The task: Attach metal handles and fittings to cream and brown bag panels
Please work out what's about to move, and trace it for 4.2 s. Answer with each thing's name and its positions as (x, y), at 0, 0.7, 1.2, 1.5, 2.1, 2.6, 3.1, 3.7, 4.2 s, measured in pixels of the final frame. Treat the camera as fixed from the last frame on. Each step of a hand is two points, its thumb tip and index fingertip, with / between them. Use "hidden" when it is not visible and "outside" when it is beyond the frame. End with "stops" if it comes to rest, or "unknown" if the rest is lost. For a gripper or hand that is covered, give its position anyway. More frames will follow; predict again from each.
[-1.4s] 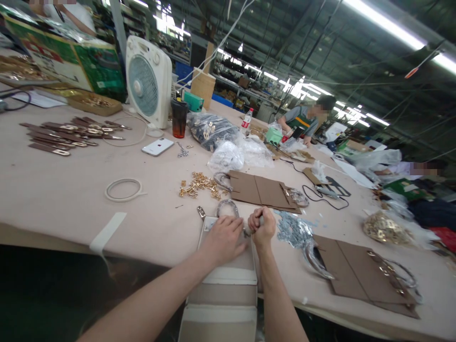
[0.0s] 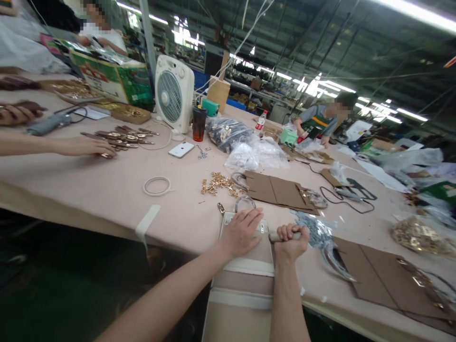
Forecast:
cloth-wrapped hand tool: (284, 237) (281, 235) (257, 228) (255, 229) (252, 222) (264, 219) (252, 211) (263, 216) (253, 216)
left hand: (260, 238)/(264, 216) (245, 228)/(248, 223) (243, 226)/(248, 222) (243, 226)/(247, 222) (244, 226)/(246, 223) (243, 226)/(245, 221) (245, 226)/(246, 222) (249, 230)/(250, 222) (249, 231)/(248, 223)
right hand: (304, 227)/(295, 234) (301, 226)/(291, 233) (273, 220)/(263, 229) (269, 221)/(260, 229) (261, 212)/(253, 222) (280, 204)/(270, 212) (259, 193)/(255, 203) (274, 202)/(267, 211) (263, 202)/(257, 214)

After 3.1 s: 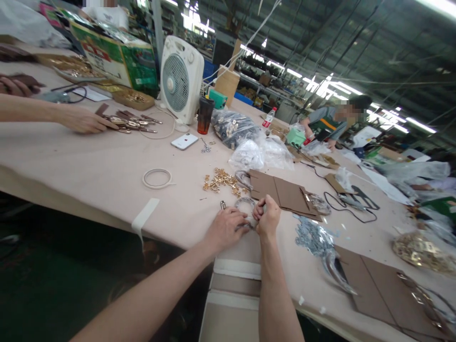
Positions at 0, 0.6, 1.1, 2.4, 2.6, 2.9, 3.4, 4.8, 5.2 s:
cream bag panel with handle: (242, 276) (246, 276) (247, 275) (246, 275) (247, 275) (247, 277) (247, 278) (246, 283) (248, 285)
cloth-wrapped hand tool: (259, 215) (271, 221) (260, 220) (247, 222) (254, 218) (253, 212) (257, 221) (283, 248) (270, 243)
left hand: (249, 229)/(251, 225) (253, 233)/(255, 224) (253, 235)/(252, 226) (246, 231)/(247, 226) (250, 236)/(251, 224) (252, 238)/(251, 221) (252, 236)/(250, 225) (236, 232)/(240, 212) (231, 232)/(237, 224)
right hand: (268, 196)/(262, 206) (285, 208)/(275, 217) (273, 207)/(264, 218) (248, 212)/(244, 223) (263, 204)/(256, 215) (264, 194)/(258, 204) (265, 209)/(258, 221) (306, 238)/(295, 243) (291, 231)/(279, 238)

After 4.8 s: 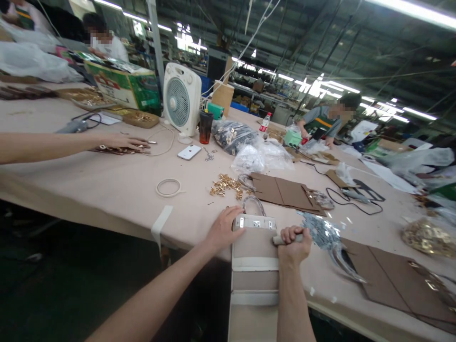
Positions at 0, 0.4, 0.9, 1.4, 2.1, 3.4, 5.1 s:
cream bag panel with handle: (256, 273) (259, 274) (258, 272) (259, 270) (258, 271) (267, 279) (258, 279)
cloth-wrapped hand tool: (287, 239) (274, 233) (246, 225) (242, 215) (242, 214) (305, 237) hidden
left hand: (243, 229)/(246, 211) (239, 228)/(244, 221) (237, 228)/(243, 223) (239, 231)/(242, 222) (242, 234)/(241, 222) (253, 230)/(249, 216) (132, 229)/(141, 237)
right hand: (307, 228)/(297, 234) (291, 220)/(281, 228) (260, 217)/(252, 225) (251, 202)/(244, 210) (248, 197)/(243, 207) (318, 225)/(302, 230) unknown

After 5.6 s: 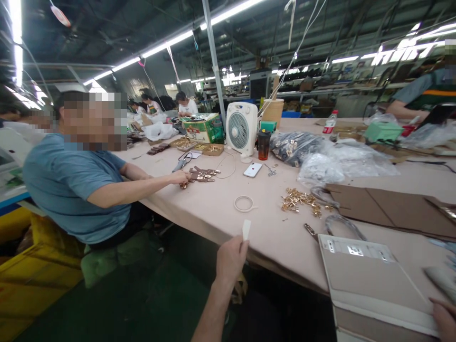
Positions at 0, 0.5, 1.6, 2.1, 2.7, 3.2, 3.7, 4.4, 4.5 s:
cloth-wrapped hand tool: hidden (448, 289) outside stops
strip of white tape: (246, 233) (267, 260) (310, 292) (326, 302) (329, 305) (332, 302) (329, 269) stops
left hand: (246, 242)/(244, 251) (263, 260)/(258, 274) (312, 309)/(310, 262) (332, 297)/(331, 310) (334, 301)/(333, 313) (341, 293)/(337, 306) (342, 264)/(336, 273) (344, 265)/(340, 275) (343, 265)/(340, 275)

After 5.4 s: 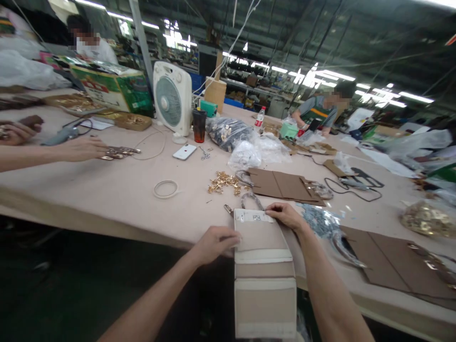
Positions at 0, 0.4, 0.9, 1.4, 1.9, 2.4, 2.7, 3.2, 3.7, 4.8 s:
strip of white tape: (234, 244) (234, 246) (230, 248) (229, 250) (230, 248) (227, 248) (195, 261) (199, 258) (221, 248) (227, 241)
left hand: (239, 241)/(240, 242) (232, 247)/(239, 219) (227, 251)/(240, 227) (231, 246)/(229, 252) (232, 244)/(232, 250) (229, 241)/(227, 248) (228, 236)/(227, 241) (227, 237)/(230, 240) (229, 238)/(231, 244) (227, 241)/(231, 219)
right hand: (265, 213)/(266, 213) (258, 226)/(256, 222) (234, 246)/(230, 243) (235, 246)/(235, 248) (235, 245)/(235, 246) (234, 244)/(232, 247) (254, 236)/(252, 237) (254, 216)/(253, 220) (238, 215)/(238, 220) (239, 211)/(237, 210)

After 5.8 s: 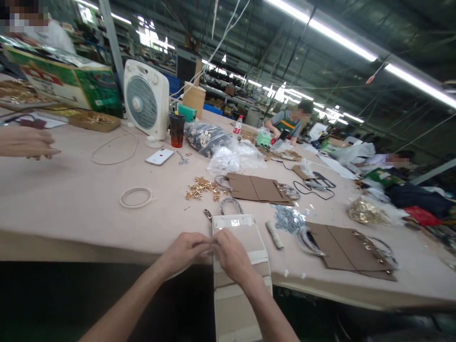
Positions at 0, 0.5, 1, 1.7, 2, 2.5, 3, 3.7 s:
strip of white tape: (187, 267) (184, 265) (184, 263) (186, 262) (195, 267) outside (144, 292) (163, 280)
left hand: (211, 246)/(213, 251) (211, 242)/(210, 247) (209, 239)/(209, 244) (209, 238)/(209, 242) (194, 268)/(203, 269) outside (142, 289)/(150, 258) (160, 286)/(172, 241)
right hand: (215, 244)/(212, 245) (241, 221)/(238, 222) (236, 218)/(235, 222) (236, 214)/(237, 220) (220, 226)/(221, 229) (148, 248)/(146, 253) (150, 250)/(155, 237) (170, 280)/(161, 273)

